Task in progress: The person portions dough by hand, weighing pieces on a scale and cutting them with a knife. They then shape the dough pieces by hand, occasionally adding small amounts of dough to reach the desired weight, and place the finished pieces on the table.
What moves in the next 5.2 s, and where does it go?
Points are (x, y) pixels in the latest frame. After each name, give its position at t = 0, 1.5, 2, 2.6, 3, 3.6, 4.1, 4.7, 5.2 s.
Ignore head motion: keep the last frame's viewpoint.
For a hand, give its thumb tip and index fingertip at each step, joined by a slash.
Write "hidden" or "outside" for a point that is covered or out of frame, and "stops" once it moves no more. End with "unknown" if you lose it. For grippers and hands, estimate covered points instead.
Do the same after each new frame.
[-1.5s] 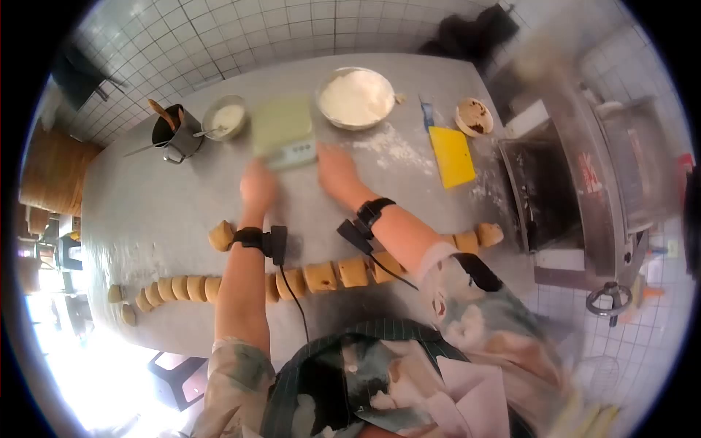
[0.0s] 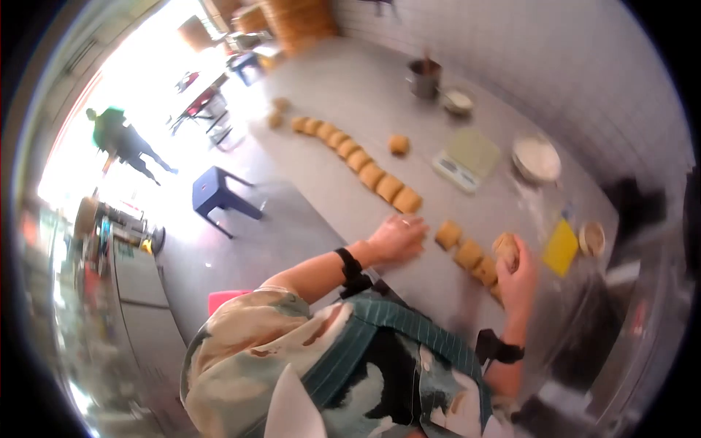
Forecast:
rounded dough end piece with filling: (505, 247) (468, 208) (486, 134) (498, 248) (506, 264) (516, 232) (504, 230) (504, 229) (500, 222)
cut tan dough piece: (521, 304) (521, 304) (521, 304) (521, 304) (521, 304) (521, 304) (518, 304) (528, 311) (522, 269)
left hand: (419, 243)/(427, 222) (441, 172)/(445, 173) (433, 195)/(437, 189) (460, 187)/(468, 179) (457, 184)/(464, 177) (493, 228)/(505, 210) (503, 235)/(513, 221) (503, 230)/(512, 210) (445, 142)/(438, 136)
right hand: (504, 255)/(517, 234) (459, 209)/(482, 194) (481, 135)/(496, 124) (490, 247)/(508, 240) (497, 263)/(517, 259) (504, 239)/(525, 223) (509, 306)/(521, 286) (510, 316)/(524, 297) (504, 234)/(515, 214)

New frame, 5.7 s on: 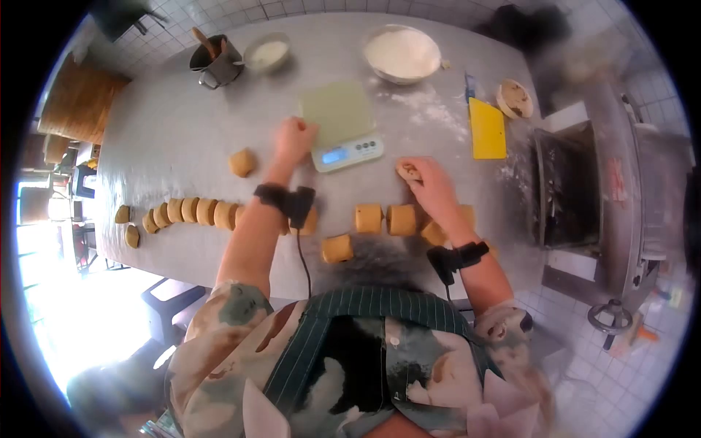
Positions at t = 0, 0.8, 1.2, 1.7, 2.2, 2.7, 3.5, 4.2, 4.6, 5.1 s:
long knife with dark handle: (553, 212) (553, 212) (553, 212) (553, 212) (551, 203) (548, 193) (499, 167) (452, 154) (514, 156) (549, 194)
rounded dough end piece with filling: (410, 172) (326, 103) (337, 111) (341, 122) (347, 126) (366, 127) (442, 175) (439, 176) (361, 128) (333, 126)
left hand: (316, 123)/(305, 128) (270, 154)/(258, 141) (262, 175)/(251, 165) (307, 149)/(297, 135) (346, 113)/(327, 95) (377, 134)/(356, 119) (449, 181)/(432, 163) (442, 187)/(433, 166) (366, 137)/(360, 107) (340, 128)/(323, 99)
right hand: (410, 178)/(405, 160) (333, 112)/(322, 88) (343, 117)/(334, 92) (518, 186)/(530, 166) (543, 234)/(556, 219) (543, 223)/(558, 204) (511, 208)/(512, 194) (465, 183)/(464, 175) (521, 200)/(523, 188) (539, 229)/(548, 221)

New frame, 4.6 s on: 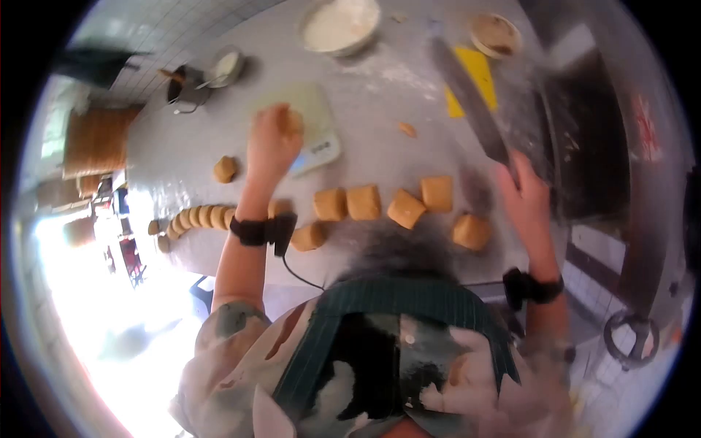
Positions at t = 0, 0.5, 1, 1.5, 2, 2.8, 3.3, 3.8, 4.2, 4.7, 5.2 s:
long knife with dark handle: (473, 107) (556, 152) (562, 153) (532, 165) (465, 191) hidden hidden hidden hidden hidden hidden
rounded dough end piece with filling: (289, 122) (275, 124) (274, 124) (274, 124) (270, 124) (239, 204) (246, 242) (243, 247) (241, 250) (240, 254) (254, 256)
small dough scrap: (406, 129) (406, 129) (406, 129) (384, 140) (360, 153) (204, 233) (225, 257) (226, 261) (227, 264) (229, 268) (246, 263)
left hand: (298, 128)/(285, 101) (282, 123)/(262, 101) (228, 165)/(217, 156) (213, 181)/(211, 170) (250, 146)/(241, 120) (193, 199)/(214, 199) (204, 252)/(234, 239) (200, 255)/(228, 236) (210, 268)/(235, 240) (209, 271)/(232, 253) (231, 276)/(252, 251)
right hand: (502, 166)/(507, 148) (547, 200)/(562, 188) (572, 211)/(582, 200) (339, 128)/(334, 96) (349, 145)/(354, 133) (198, 241)/(198, 226) (225, 266)/(213, 257) (221, 277)/(202, 272) (224, 285)/(205, 285) (223, 281)/(205, 270) (238, 272)/(222, 273)

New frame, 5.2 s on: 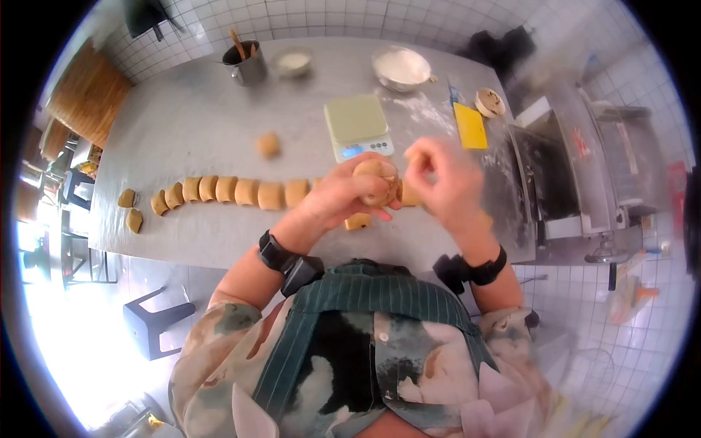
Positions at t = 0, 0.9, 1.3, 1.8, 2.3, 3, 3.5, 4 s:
rounded dough end piece with filling: (375, 182) (361, 168) (382, 152) (359, 145) (342, 124) (352, 113) stops
small dough scrap: (417, 158) (410, 141) stops
left hand: (383, 175)/(394, 166) (357, 142)/(359, 135) (376, 144)/(357, 120) (363, 132)/(369, 133) (330, 112)/(341, 110) (297, 120)/(301, 119) (250, 149)/(255, 148) (254, 159)/(259, 156)
right hand: (418, 158)/(417, 149) (397, 143)/(399, 119) (371, 162)/(374, 130) (362, 148)/(364, 121) (337, 129)/(329, 102) (344, 109)/(355, 93) (381, 119)/(379, 97) (355, 120)/(350, 99)

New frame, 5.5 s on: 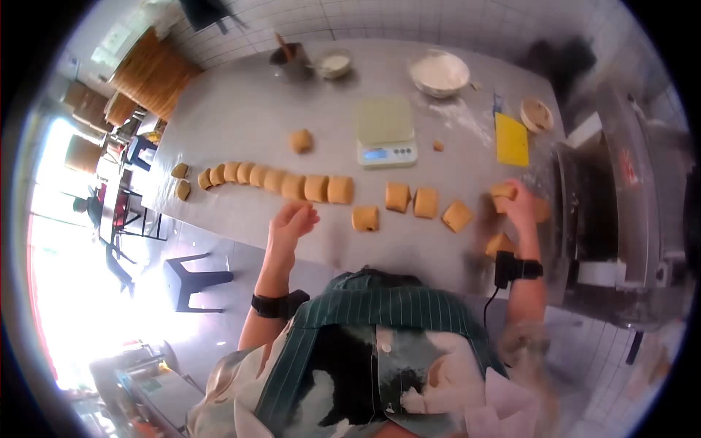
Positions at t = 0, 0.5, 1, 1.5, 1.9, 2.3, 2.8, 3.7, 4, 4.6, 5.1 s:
cut tan dough piece: (498, 245) (498, 245) (498, 245) (495, 243) (531, 207) (469, 137) (466, 136) (460, 135) stops
cut tan dough piece: (504, 196) (385, 100) (385, 115) (385, 115) (385, 115) (385, 115) (385, 115) (486, 191) stops
cut tan dough piece: (398, 197) (398, 197) (398, 197) (398, 197) (398, 197) (398, 197) (398, 197) (382, 198) (376, 198) (295, 218) (293, 220)
cut tan dough piece: (365, 218) (365, 218) (365, 218) (365, 218) (365, 218) (365, 218) (365, 218) (365, 218) (365, 218) (365, 218) (351, 222)
left hand: (305, 204)/(310, 200) (291, 181)/(297, 180) (265, 166)/(271, 165) (307, 184)/(313, 182) (345, 195)/(348, 193) (335, 203)/(337, 202) (322, 207)/(322, 204) (397, 209)/(402, 194) (374, 212)/(370, 188) (294, 223)/(281, 208) (375, 221)/(372, 198)
right hand: (500, 197)/(505, 178) (378, 109)/(388, 88) (446, 150)/(477, 134) (487, 254)/(503, 224) (527, 198)/(533, 184) (459, 139)/(464, 119) (416, 118)/(417, 89) (477, 193)/(481, 170) (454, 221)/(456, 195) (449, 210)/(452, 186) (438, 231)/(439, 204)

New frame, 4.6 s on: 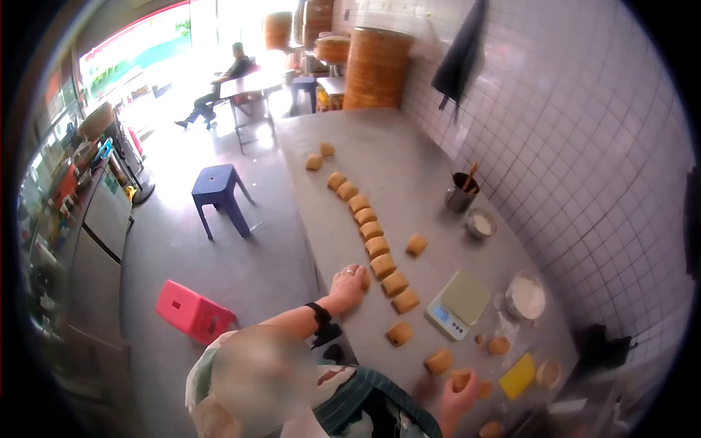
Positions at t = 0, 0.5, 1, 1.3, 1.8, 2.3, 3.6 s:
cut tan dough piece: (498, 345) (498, 345) (498, 345) (498, 345) (499, 343) (498, 346) (443, 392)
cut tan dough piece: (460, 381) (438, 384) (407, 365) (401, 338) stops
cut tan dough piece: (400, 333) (391, 325) (382, 318) (375, 310) stops
left hand: (358, 282)/(364, 265) (403, 339)/(419, 326) (379, 320)/(388, 310) (372, 314)/(384, 299) (394, 331)/(403, 321) (429, 374)/(453, 366) (434, 404)/(452, 385)
right hand: (451, 379)/(469, 367) (430, 384)/(448, 370) (405, 371)/(414, 353) (398, 344)/(404, 324) (494, 340)/(516, 329) (493, 344)/(504, 336) (441, 406)/(457, 387)

